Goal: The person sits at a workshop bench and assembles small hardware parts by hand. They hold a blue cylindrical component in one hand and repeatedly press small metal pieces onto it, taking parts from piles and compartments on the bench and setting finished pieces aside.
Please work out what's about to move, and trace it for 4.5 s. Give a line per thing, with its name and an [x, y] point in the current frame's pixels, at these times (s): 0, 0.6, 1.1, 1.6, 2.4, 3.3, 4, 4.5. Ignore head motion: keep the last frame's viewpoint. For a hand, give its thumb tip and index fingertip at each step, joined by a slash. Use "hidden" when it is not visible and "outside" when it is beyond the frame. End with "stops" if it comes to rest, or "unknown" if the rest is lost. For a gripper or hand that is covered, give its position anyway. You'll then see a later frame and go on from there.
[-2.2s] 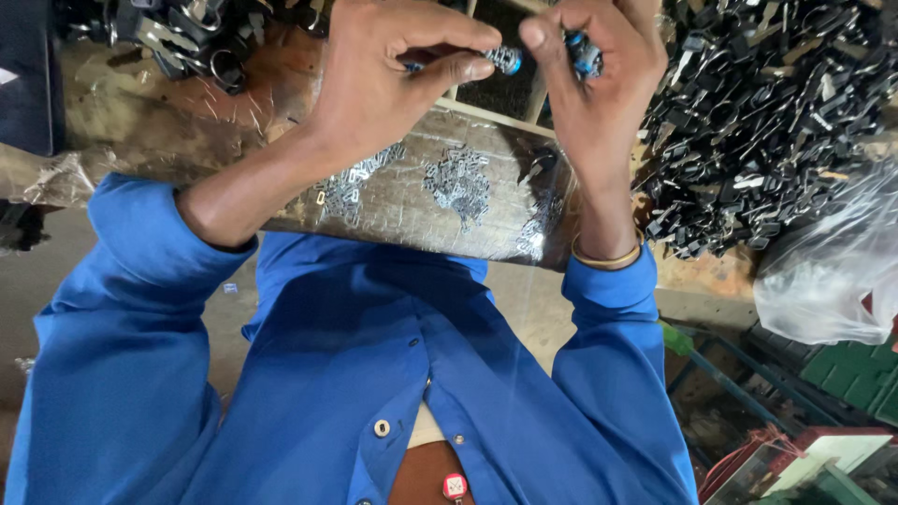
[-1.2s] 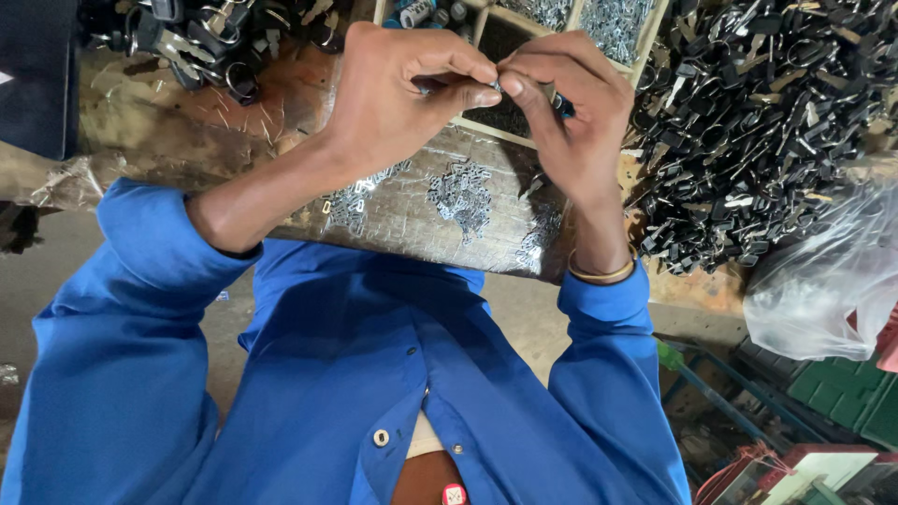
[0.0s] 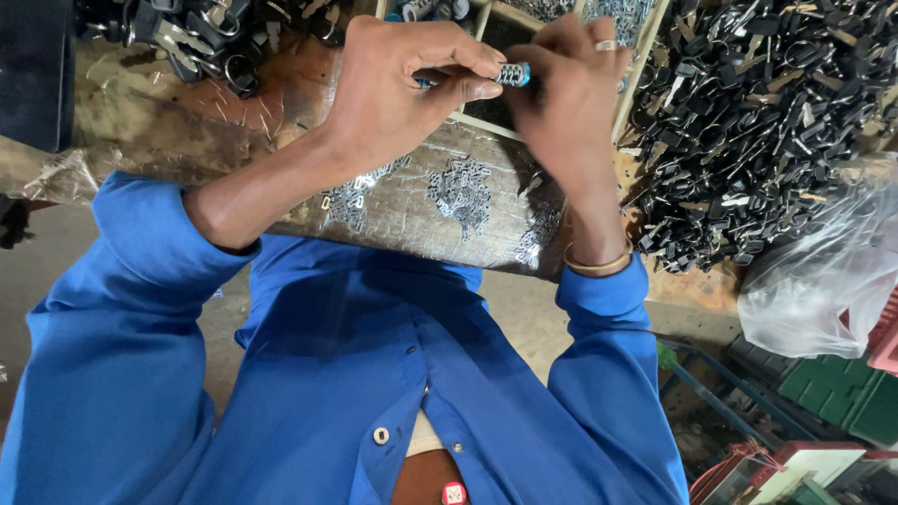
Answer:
blue-capped lock cylinder: [512, 74] [508, 77] [508, 56] [507, 59] [508, 63] [443, 218] [424, 250] [424, 247]
left hand: [494, 84]/[489, 59] [493, 84]/[488, 62] [489, 68]/[482, 48] [491, 72]/[483, 52] [487, 74]/[481, 58] [423, 231]/[416, 215] [410, 262]/[410, 245] [411, 259]/[411, 242]
right hand: [518, 81]/[512, 57] [520, 60]/[518, 61] [534, 46]/[533, 37] [537, 54]/[540, 53] [597, 70]/[589, 17] [495, 248]/[519, 229] [475, 271]/[487, 256] [471, 269]/[479, 264]

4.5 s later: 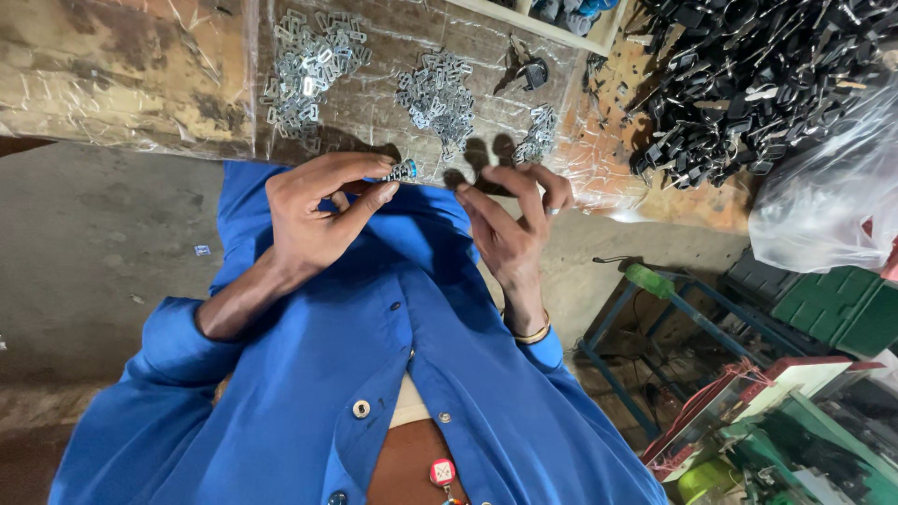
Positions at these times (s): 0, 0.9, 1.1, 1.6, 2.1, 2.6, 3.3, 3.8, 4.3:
blue-capped lock cylinder: [401, 171] [407, 164] [404, 164] [290, 148] [353, 161] [354, 162] [309, 157] [393, 165] [402, 165]
left hand: [387, 186]/[384, 165] [393, 185]/[391, 169] [391, 184]/[387, 170] [287, 173]/[269, 163] [349, 182]/[335, 164] [351, 183]/[337, 164] [302, 178]/[288, 163] [386, 188]/[377, 166] [383, 187]/[387, 174]
right hand: [458, 195]/[465, 187] [424, 176]/[440, 158] [415, 182]/[418, 170] [352, 182]/[345, 173] [376, 176]/[376, 170] [369, 172]/[379, 152] [349, 173]/[358, 140] [419, 177]/[413, 163] [413, 183]/[418, 171]

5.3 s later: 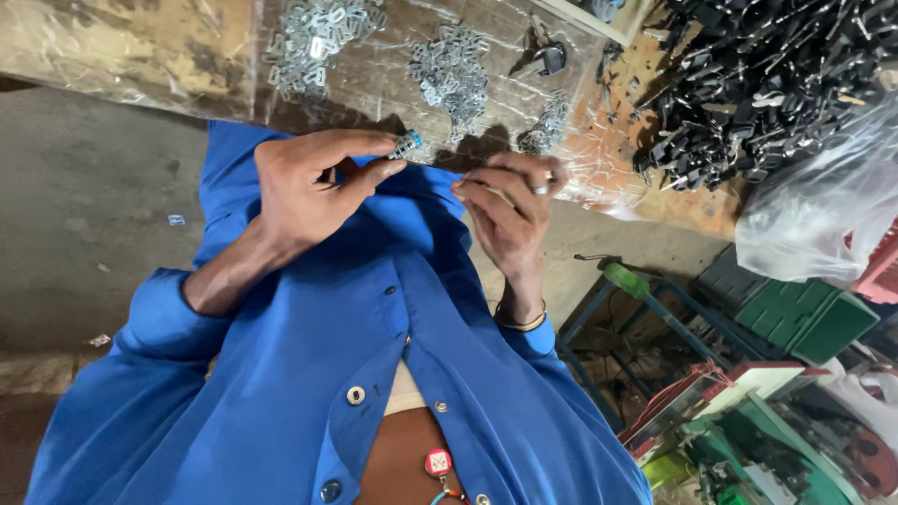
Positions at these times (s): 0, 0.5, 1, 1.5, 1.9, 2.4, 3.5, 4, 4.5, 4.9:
blue-capped lock cylinder: [407, 144] [410, 145] [419, 168] [408, 152] [412, 151] [410, 150] [427, 170] [417, 160] [422, 155] [410, 156]
black-headed keys on a ring: [544, 56] [544, 56] [544, 56] [544, 56] [544, 56] [544, 56] [544, 56] [554, 88] [467, 147] [434, 158]
left hand: [393, 165]/[387, 143] [395, 165]/[392, 147] [403, 188]/[401, 175] [398, 172]/[390, 150] [391, 173]/[393, 154] [398, 172]/[390, 151] [401, 186]/[409, 170] [420, 173]/[415, 133] [417, 166]/[413, 140] [406, 170]/[399, 143]
right hand: [450, 189]/[457, 184] [417, 164]/[447, 134] [435, 176]/[458, 148] [436, 164]/[446, 156] [416, 166]/[438, 142] [436, 179]/[463, 153] [409, 190]/[434, 168] [538, 88]/[564, 78] [472, 156]/[495, 136] [426, 174]/[449, 157]

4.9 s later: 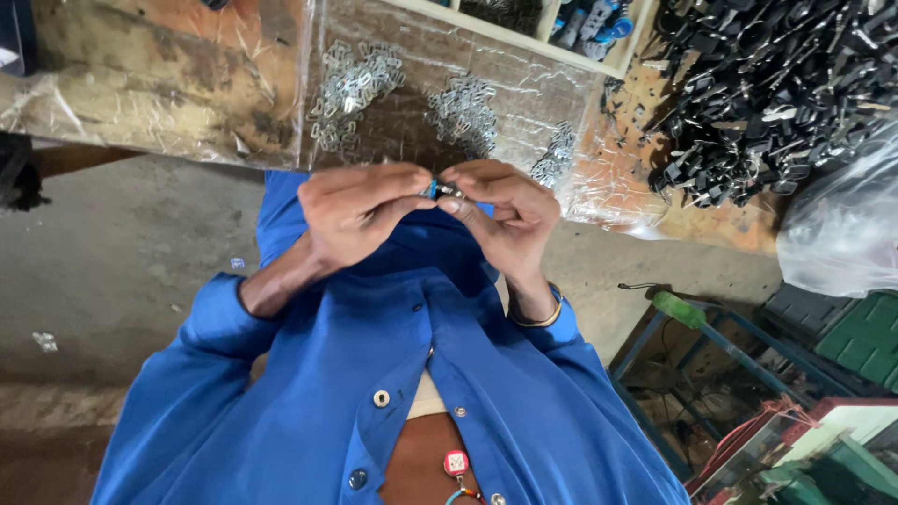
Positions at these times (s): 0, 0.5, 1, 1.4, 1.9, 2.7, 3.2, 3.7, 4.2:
blue-capped lock cylinder: [431, 189] [454, 236] [441, 220] [448, 239] [440, 232] hidden hidden hidden hidden
black-headed keys on a ring: [452, 189] [474, 235] [448, 208] [474, 239] [450, 233] hidden hidden hidden hidden
black-headed keys on a ring: hidden hidden hidden hidden hidden hidden hidden [711, 139] [559, 83]
left hand: [428, 202]/[420, 178] [439, 247]/[443, 230] [429, 231]/[432, 218] [434, 251]/[438, 235] [428, 239]/[431, 226] [444, 225]/[444, 202] outside outside outside
right hand: [446, 205]/[465, 187] [501, 250]/[514, 237] [447, 233]/[456, 221] [494, 247]/[497, 243] [444, 243]/[456, 229] [668, 120]/[704, 95] [663, 133]/[685, 120] [711, 136]/[717, 121] [570, 109]/[581, 86]

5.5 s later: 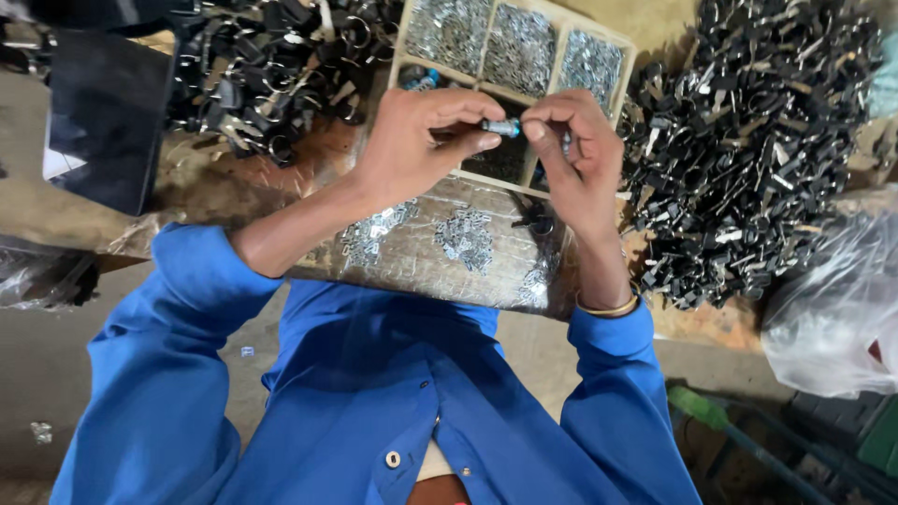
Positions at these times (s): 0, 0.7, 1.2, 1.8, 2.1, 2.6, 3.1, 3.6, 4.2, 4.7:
left hand: [493, 142]/[496, 113] [487, 145]/[485, 118] [489, 150]/[487, 132] [485, 140]/[481, 122] [484, 140]/[481, 119] [486, 143]/[481, 124] [479, 131]/[478, 114] [481, 132]/[482, 112] stops
right hand: [527, 126]/[531, 118] [509, 130]/[512, 119] [508, 141]/[502, 129] [515, 139]/[515, 112] [517, 125]/[526, 117] [499, 134]/[497, 122] [498, 140]/[509, 127] [514, 133]/[514, 122] [512, 116]/[511, 117] [512, 116]/[509, 112]

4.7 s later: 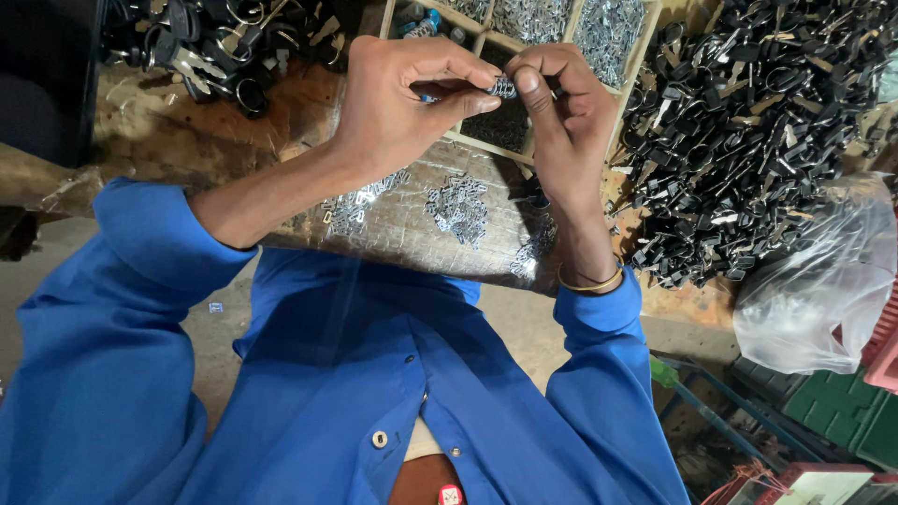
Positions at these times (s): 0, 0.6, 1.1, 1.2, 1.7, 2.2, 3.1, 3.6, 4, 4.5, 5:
right hand: [521, 74]/[518, 69] [513, 84]/[506, 73] [509, 89]/[504, 72] [508, 85]/[503, 67] [527, 70]/[533, 64] [517, 93]/[528, 82] [510, 83]/[513, 73] [513, 108]/[525, 103] [504, 114]/[520, 105] [528, 80]/[534, 74] [511, 81]/[517, 74]

